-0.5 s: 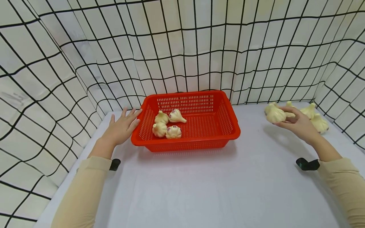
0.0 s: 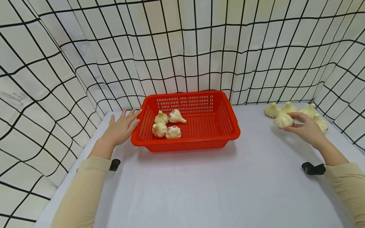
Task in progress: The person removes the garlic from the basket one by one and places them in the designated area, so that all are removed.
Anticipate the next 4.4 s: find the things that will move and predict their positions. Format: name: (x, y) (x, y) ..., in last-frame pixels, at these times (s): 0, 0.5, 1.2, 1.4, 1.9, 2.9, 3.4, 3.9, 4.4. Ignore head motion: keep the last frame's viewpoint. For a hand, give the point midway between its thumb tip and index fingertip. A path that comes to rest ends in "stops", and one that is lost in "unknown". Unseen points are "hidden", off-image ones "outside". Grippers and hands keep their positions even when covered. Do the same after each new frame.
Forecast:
cream garlic bulb: (283, 120) (288, 124) (290, 126) (292, 125) (295, 125) stops
right hand: (276, 121) (281, 123) (285, 127) (288, 126) (291, 126) (294, 123) (292, 113) (274, 99) (245, 94)

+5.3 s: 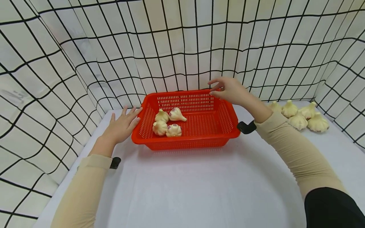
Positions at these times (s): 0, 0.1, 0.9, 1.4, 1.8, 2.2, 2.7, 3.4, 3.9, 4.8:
purple-marked garlic bulb: (176, 115) (176, 115) (176, 115) (176, 115) (177, 115) (181, 115) (187, 117) (188, 113) (188, 109) (197, 107)
right hand: (202, 90) (199, 89) (177, 94) (169, 107) (170, 115) (173, 118) (177, 119) (177, 116) (179, 112) (187, 111)

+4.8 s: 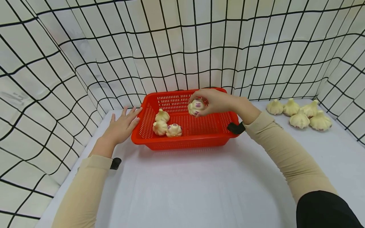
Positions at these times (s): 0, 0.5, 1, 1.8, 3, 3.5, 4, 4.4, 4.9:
purple-marked garlic bulb: (196, 107) (206, 106) (218, 106) (247, 105) (278, 115) (277, 117) stops
right hand: (187, 110) (197, 107) (210, 107) (237, 106) (266, 114) (265, 117) (266, 118) (265, 118) (265, 114)

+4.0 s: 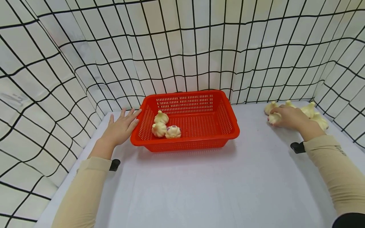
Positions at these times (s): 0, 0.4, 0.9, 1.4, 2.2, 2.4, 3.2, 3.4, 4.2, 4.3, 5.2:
right hand: (264, 119) (263, 120) (263, 116) (261, 109) (228, 103) (219, 105) (188, 118) (182, 120) (168, 128) (167, 129) (163, 135)

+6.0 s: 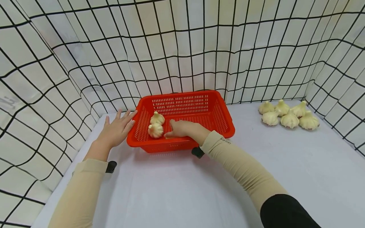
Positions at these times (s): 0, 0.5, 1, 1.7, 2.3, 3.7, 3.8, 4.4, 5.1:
purple-marked garlic bulb: (170, 135) (172, 130) (178, 125) (191, 125) (205, 122) (249, 119) (252, 118) (268, 121) (277, 133)
right hand: (162, 130) (162, 127) (168, 124) (182, 126) (198, 124) (243, 121) (246, 121) (261, 123) (268, 133)

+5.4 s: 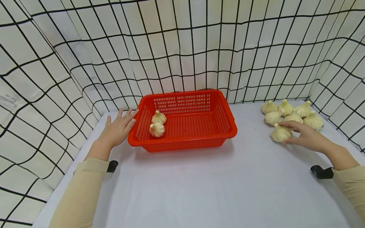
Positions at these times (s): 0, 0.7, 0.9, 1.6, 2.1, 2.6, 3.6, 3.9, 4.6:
right hand: (273, 133) (279, 131) (279, 132) (283, 127) (280, 118) (253, 108) (202, 94) (186, 94) (166, 113)

